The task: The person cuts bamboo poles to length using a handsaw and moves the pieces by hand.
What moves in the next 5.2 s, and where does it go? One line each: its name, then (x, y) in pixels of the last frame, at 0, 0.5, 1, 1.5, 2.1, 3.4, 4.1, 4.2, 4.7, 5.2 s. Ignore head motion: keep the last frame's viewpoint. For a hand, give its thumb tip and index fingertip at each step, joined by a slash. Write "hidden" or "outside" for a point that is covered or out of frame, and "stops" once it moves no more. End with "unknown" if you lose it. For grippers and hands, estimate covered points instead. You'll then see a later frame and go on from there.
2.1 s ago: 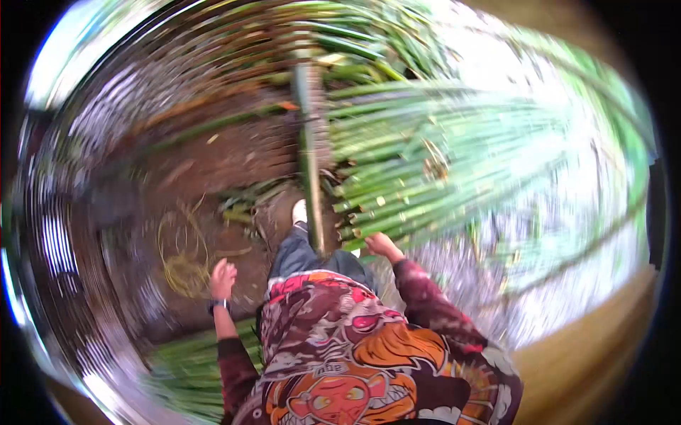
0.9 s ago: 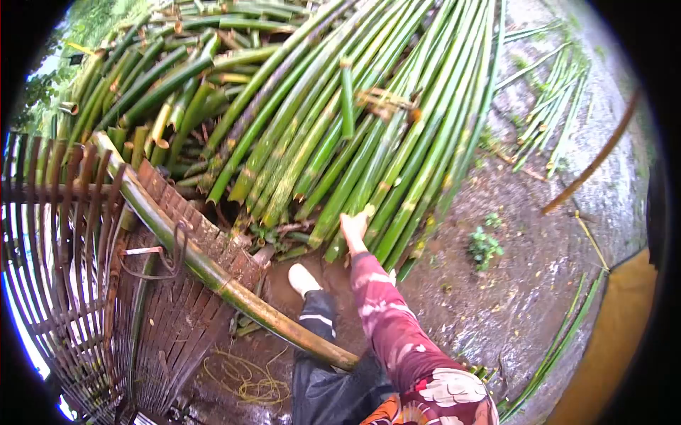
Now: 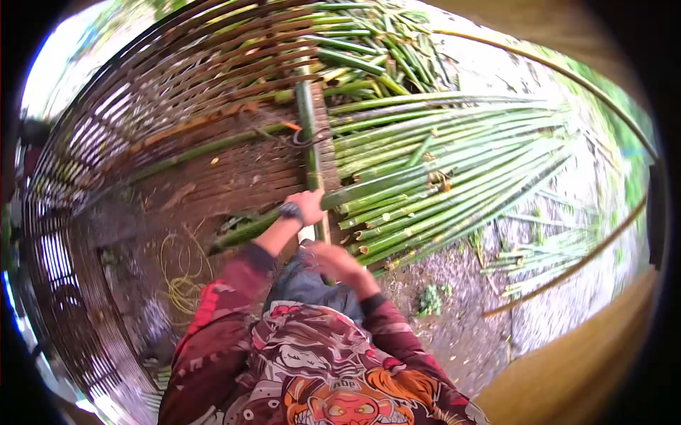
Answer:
long green bamboo pole: (356, 192) (252, 249) (203, 239) (196, 238) (192, 188) (217, 179) (265, 146) (272, 140) stops
metal bow saw: (303, 132) (303, 132) (303, 132) (303, 132) (303, 132) (277, 125) (317, 98) (339, 116) (309, 146) (305, 135)
left hand: (323, 211)/(317, 197) (136, 297)/(131, 284) (308, 223)/(309, 203) (197, 242)/(202, 229) (176, 200)/(179, 184) (262, 170)/(264, 165) (262, 147)/(265, 144) (261, 143)/(265, 138) (263, 143)/(261, 134) (263, 142)/(261, 134)
right hand: (323, 244)/(311, 245) (425, 169)/(423, 166) (250, 247)/(252, 249) (378, 180)/(375, 169) (338, 165)/(332, 152) (306, 155)/(301, 137) (316, 122)/(322, 126) (336, 143)/(340, 148) (308, 169)/(312, 172) (305, 155)/(309, 159)

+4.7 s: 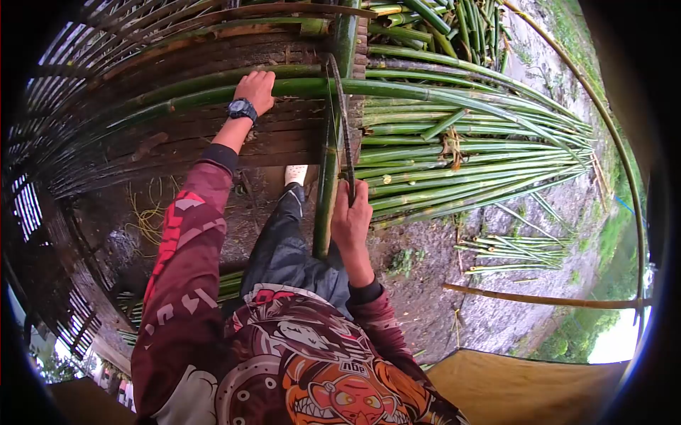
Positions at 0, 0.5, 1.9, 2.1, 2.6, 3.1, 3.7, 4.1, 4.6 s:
long green bamboo pole: (277, 87) (282, 86) (302, 136) (300, 136) (298, 135) (296, 137) (298, 138) (300, 139) (288, 133)
metal bow saw: (340, 125) (338, 106) (401, 181) (391, 141) (388, 129) (389, 129) (397, 161) (391, 143) (386, 131)
left hand: (270, 93)/(269, 81) (269, 93)/(269, 82) (314, 137)/(312, 131) (314, 136)/(311, 129) (313, 138)/(311, 131) (316, 144)/(311, 137) (315, 148)/(310, 141) (313, 149)/(318, 132) (306, 137)/(301, 127)
right hand: (342, 186)/(345, 188) (341, 161)/(344, 165) (405, 227)/(401, 228) (397, 189)/(398, 188) (395, 170)/(392, 175) (393, 171)/(390, 179) (400, 207)/(397, 212) (396, 176)/(393, 184) (381, 183)/(380, 191)

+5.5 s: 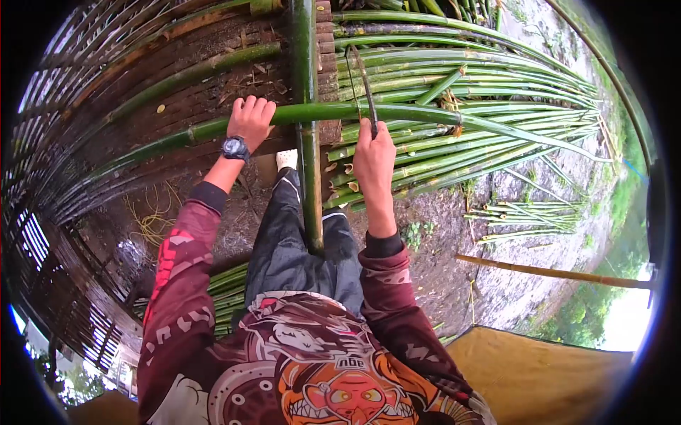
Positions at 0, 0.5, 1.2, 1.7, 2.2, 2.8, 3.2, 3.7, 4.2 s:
long green bamboo pole: (251, 118) (252, 113) (250, 112) (251, 110) (251, 109) (244, 117) (221, 125) (185, 138) (185, 139)
metal bow saw: (363, 87) (364, 81) (364, 94) (365, 88) (365, 92) (369, 110) (387, 107) (383, 123) (376, 138)
left hand: (271, 119)/(271, 107) (277, 113)/(267, 103) (278, 117)/(270, 104) (278, 116)/(274, 98) (279, 116)/(272, 99) (279, 121)/(272, 107) (280, 120)/(273, 106) (266, 128)/(257, 107) (203, 114)/(173, 128)
right hand: (367, 118)/(367, 131) (362, 133)/(361, 142) (368, 142)/(367, 154) (369, 137)/(370, 148) (368, 135)/(368, 149) (371, 166)/(372, 178) (382, 148)/(393, 146) (393, 150)/(391, 166) (390, 172)/(390, 182)

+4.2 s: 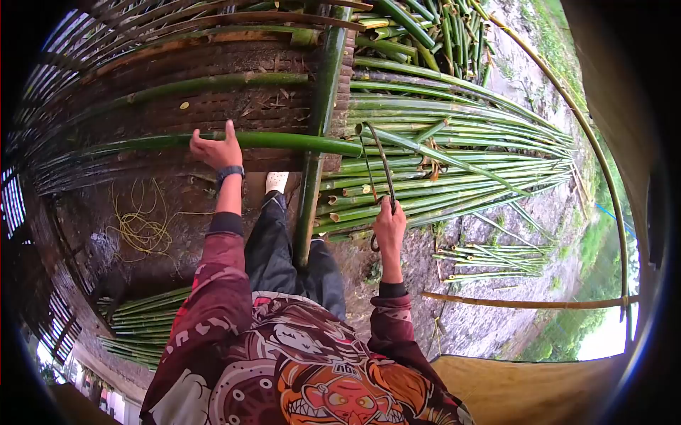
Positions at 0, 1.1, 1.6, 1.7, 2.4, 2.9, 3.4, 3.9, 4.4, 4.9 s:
long green bamboo pole: (211, 139) (149, 358) (167, 399) (175, 400) hidden hidden hidden hidden hidden hidden
metal bow saw: (377, 170) (428, 205) (416, 215) (414, 217) (396, 231) (427, 289) (420, 327) (387, 336) hidden hidden
slender green bamboo section: (463, 165) (463, 165) (463, 165) (463, 165) (463, 165) (463, 165) (465, 270) (454, 265) (384, 301) (356, 281)
left hand: (233, 121)/(202, 126) (131, 358)/(138, 359) (156, 404)/(158, 400) (162, 410)/(161, 402) (223, 365)/(221, 367) (403, 244)/(391, 228) (417, 278)/(407, 261) (399, 268)/(385, 259) (179, 364)/(164, 351) (414, 259)/(401, 237)
right hand: (386, 198)/(383, 207) (412, 224)/(414, 216) (411, 222)/(413, 221) (409, 223)/(411, 220) (401, 240)/(402, 236) (424, 305)/(423, 304) (415, 339)/(415, 339) (397, 323)/(386, 325) (416, 246)/(406, 242) (394, 271)/(388, 272)

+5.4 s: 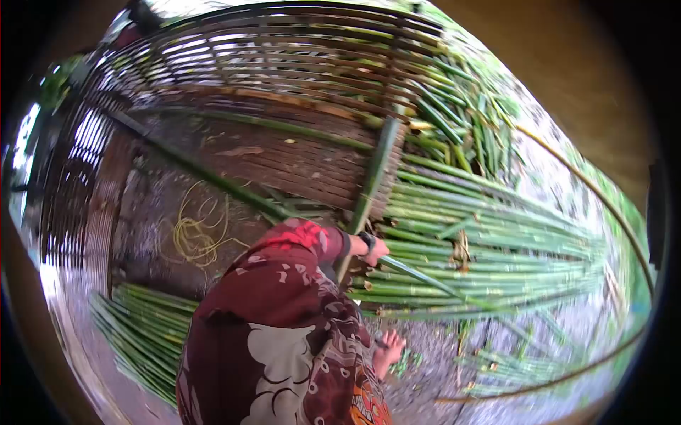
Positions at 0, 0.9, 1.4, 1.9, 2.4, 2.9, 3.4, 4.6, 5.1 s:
metal bow saw: hidden (408, 311) (421, 340) (417, 267) (374, 171) (375, 158) (372, 154) (459, 278) (473, 362)
slender green bamboo section: (285, 216) (238, 141) (237, 133) (272, 123) (312, 118) (320, 116) (315, 113) (299, 208) (294, 253)
left hand: (371, 263)/(378, 255) (266, 148)/(244, 151) (275, 155)/(249, 159) (262, 128)/(246, 130) (318, 149)/(323, 141) (323, 146)/(324, 137) (323, 145)/(323, 140) (345, 270)/(345, 266) (377, 339)/(383, 332)
right hand: (404, 340)/(403, 333) (422, 317)/(413, 319) (411, 339)/(405, 343) (408, 287)/(402, 296) (370, 205)/(369, 214) (368, 185)/(369, 191) (370, 177)/(368, 185) (440, 287)/(446, 296) (454, 357)/(459, 366)

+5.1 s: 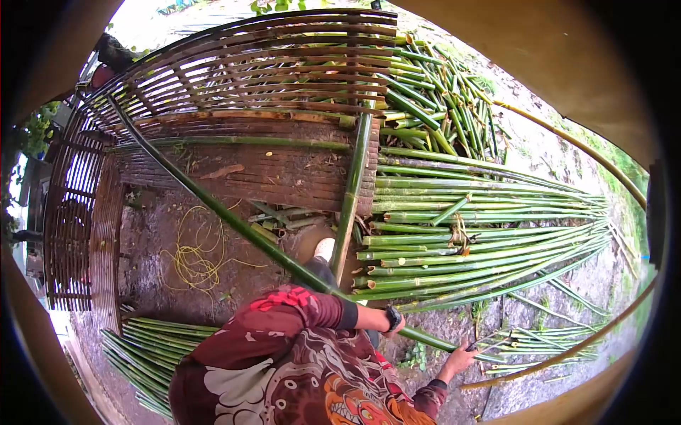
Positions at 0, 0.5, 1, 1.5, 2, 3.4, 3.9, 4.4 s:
metal bow saw: (487, 342) (468, 368) (450, 380) (432, 391) (414, 400) (366, 356) hidden hidden
slender green bamboo section: (282, 258) (290, 233) (292, 226) (342, 232) (406, 209) hidden hidden hidden
left hand: (383, 334)/(389, 326) (394, 348)/(398, 346) (332, 206)/(309, 190) (337, 206)/(335, 195) (421, 296)/(415, 293) (401, 268)/(403, 257) unknown
right hand: (467, 340)/(474, 349) (456, 366)/(460, 374) (421, 379)/(421, 384) (421, 377)/(423, 383) (413, 397)/(415, 405) (357, 364)/(354, 368) unknown

